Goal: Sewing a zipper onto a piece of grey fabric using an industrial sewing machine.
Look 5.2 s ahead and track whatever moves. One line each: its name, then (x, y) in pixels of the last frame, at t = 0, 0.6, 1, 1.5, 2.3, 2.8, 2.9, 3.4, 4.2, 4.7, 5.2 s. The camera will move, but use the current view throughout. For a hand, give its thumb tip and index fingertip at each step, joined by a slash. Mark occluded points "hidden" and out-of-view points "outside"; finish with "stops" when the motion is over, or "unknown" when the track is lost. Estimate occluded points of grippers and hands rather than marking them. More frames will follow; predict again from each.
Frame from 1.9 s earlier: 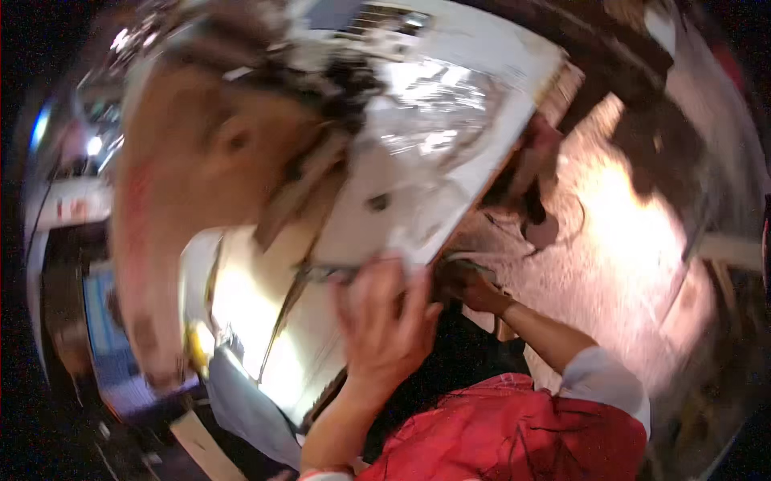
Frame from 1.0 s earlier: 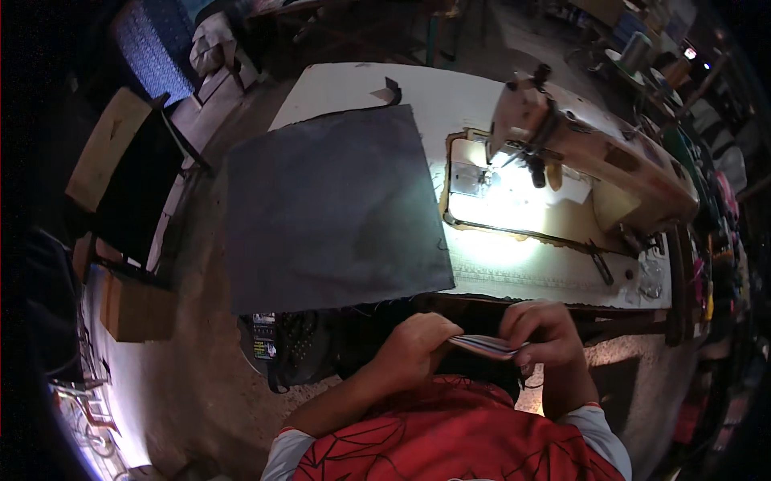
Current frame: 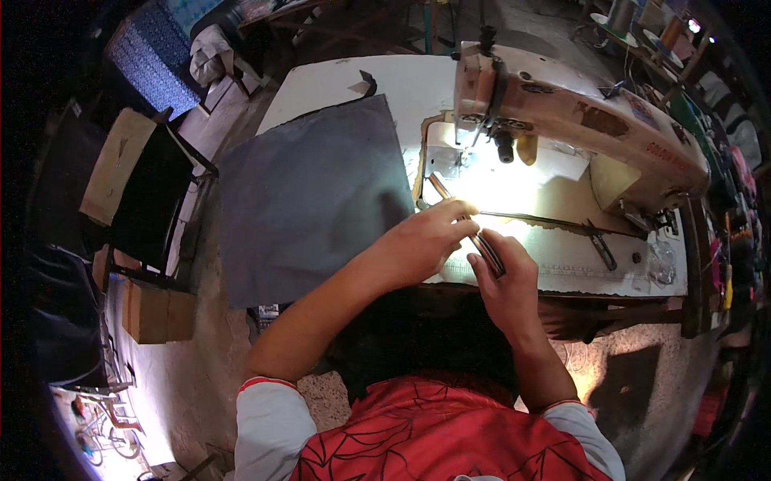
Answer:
multicoloured striped fabric tape: (478, 240) (474, 239) (480, 200) (468, 206) (458, 188) (460, 197) (460, 198) (459, 194) hidden hidden hidden
left hand: (457, 248)/(477, 228) (464, 229)/(472, 223) (442, 190)/(456, 178) (448, 194)/(455, 186) (440, 200)/(451, 180) (443, 202)/(447, 190) (442, 202)/(447, 188) (441, 203)/(455, 187) (443, 193)/(462, 172) stops
right hand: (471, 258)/(484, 229) (476, 249)/(476, 241) (481, 212)/(486, 197) (463, 214)/(467, 190) (468, 207)/(463, 185) (464, 211)/(461, 190) (464, 212)/(461, 191) unknown

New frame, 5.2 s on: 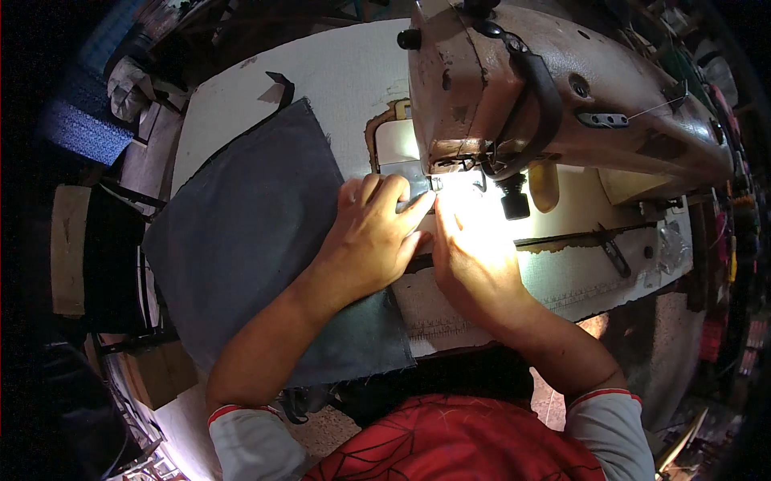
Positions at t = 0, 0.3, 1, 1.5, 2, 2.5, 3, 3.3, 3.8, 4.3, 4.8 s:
multicoloured striped fabric tape: hidden hidden (445, 241) (468, 281) (465, 280) (466, 280) (464, 279) (472, 287) stops
left hand: (416, 234)/(431, 196) (413, 232)/(428, 199) (420, 242)/(438, 207) (432, 256)/(442, 218) (431, 261)/(441, 221) (434, 262)/(442, 221) (435, 261)/(440, 216) (416, 231)/(415, 200) (455, 158)/(424, 147) (401, 223)/(422, 225) (463, 381)/(464, 382)
right hand: (445, 237)/(446, 207) (443, 238)/(444, 208) (445, 247)/(447, 215) (470, 175)/(466, 161) (467, 200)/(461, 177) (470, 204)/(465, 177) (464, 199)/(458, 183) (472, 199)/(472, 171) (556, 330)/(565, 288) (523, 342)/(519, 302) (458, 323)/(437, 301)

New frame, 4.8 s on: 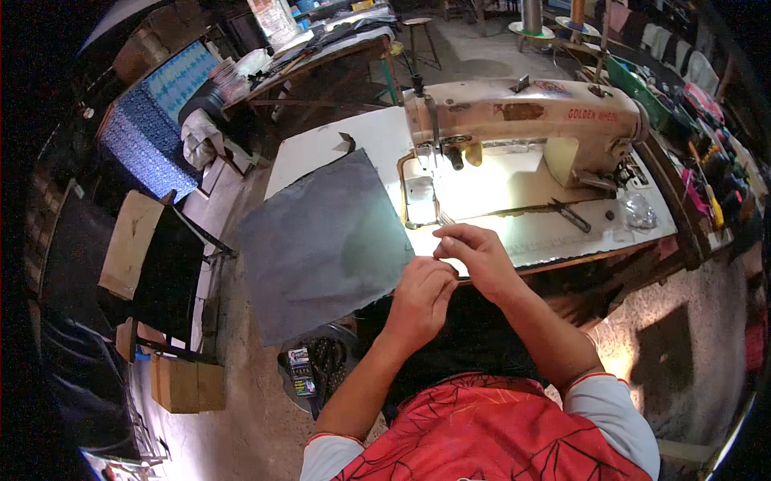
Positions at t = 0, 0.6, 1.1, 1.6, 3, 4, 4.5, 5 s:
black thread snips: (571, 215) (571, 215) (561, 206) (467, 264) (566, 218) stops
left hand: (451, 283)/(451, 280) (456, 277)/(458, 278) (430, 260)/(428, 259) (433, 260)/(432, 257) (414, 149)/(412, 144) (411, 152)/(412, 147) (453, 219)/(456, 217) (416, 190)/(411, 193)
right hand: (444, 242)/(432, 234) (530, 264)/(526, 235) (563, 212)/(564, 196) (466, 271)/(465, 256) (490, 219)/(485, 203) (425, 155)/(420, 152) (476, 213)/(474, 216) (451, 177)/(452, 177)

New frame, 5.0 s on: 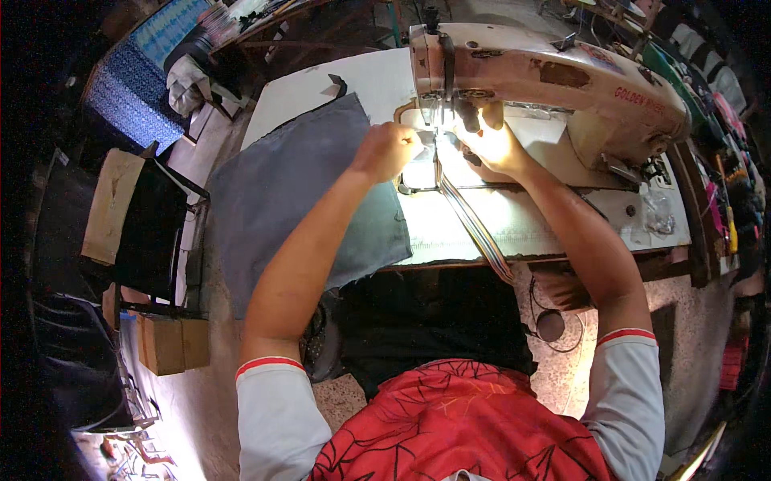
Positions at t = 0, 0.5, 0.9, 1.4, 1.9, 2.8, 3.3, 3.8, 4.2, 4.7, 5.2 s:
left hand: (415, 143)/(408, 147) (424, 143)/(425, 142) (422, 145)/(418, 151) (421, 144)/(422, 147) (429, 147)/(433, 133) (418, 151)/(425, 145) (422, 140)/(422, 138) (430, 139)/(433, 133) stops
right hand: (457, 133)/(458, 132) (446, 134)/(450, 130) (448, 138)/(446, 129) (442, 139)/(448, 130) (446, 142)/(445, 138) (452, 146)/(454, 149) (450, 140)/(451, 142) (448, 135)/(448, 138) (448, 138)/(451, 139) stops

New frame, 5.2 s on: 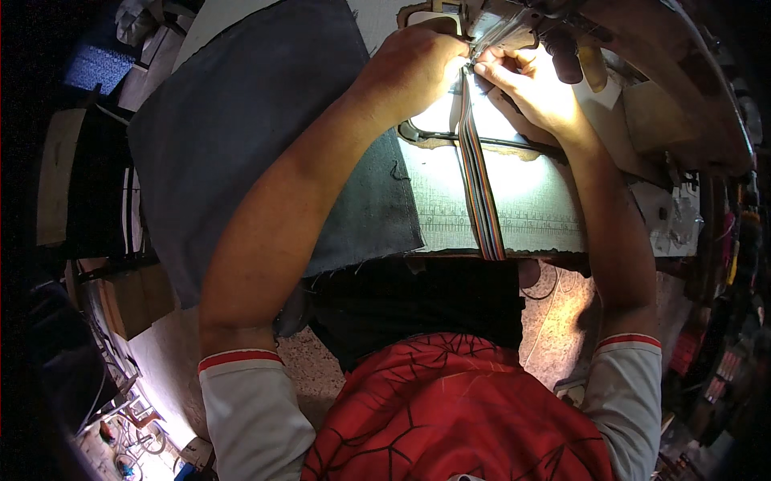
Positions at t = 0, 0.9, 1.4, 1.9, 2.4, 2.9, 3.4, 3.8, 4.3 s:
left hand: (459, 60)/(462, 54) (456, 65)/(462, 61) (459, 65)/(463, 57) (456, 72)/(458, 55) (467, 105)/(489, 98) (455, 115)/(455, 108) (453, 120)/(460, 110) (459, 118)/(462, 110) (470, 121)/(483, 102)
right hand: (481, 70)/(483, 71) (475, 69)/(474, 66) (483, 67)/(485, 65) (530, 48)/(521, 29) (541, 93)/(527, 97) (642, 215)/(628, 168) (491, 89)/(503, 81) (491, 94)/(483, 69) (499, 104)/(481, 91)

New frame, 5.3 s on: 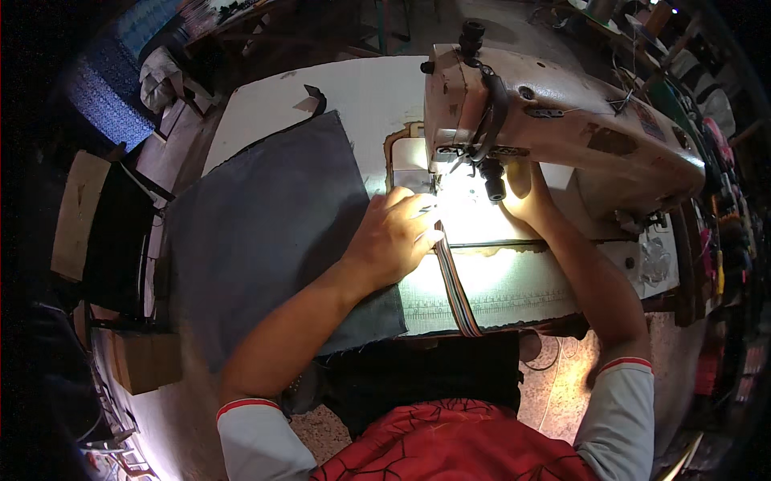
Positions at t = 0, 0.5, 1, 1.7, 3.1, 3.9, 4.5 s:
multicoloured striped fabric tape: (449, 269) (448, 271) (448, 270) (449, 269) (445, 246) (441, 241) (442, 239)
left hand: (436, 238)/(438, 219) (435, 241)/(440, 217) (429, 242)/(441, 218) (421, 239)/(440, 212) (426, 228)/(438, 210) (413, 225)/(426, 213) (420, 231)/(437, 213)
right hand: (487, 170)/(489, 152) (465, 211)/(457, 181) (459, 211)/(468, 178) (486, 244)/(490, 195) (445, 246)/(444, 217) (444, 246)/(446, 238) (448, 246)/(446, 234)

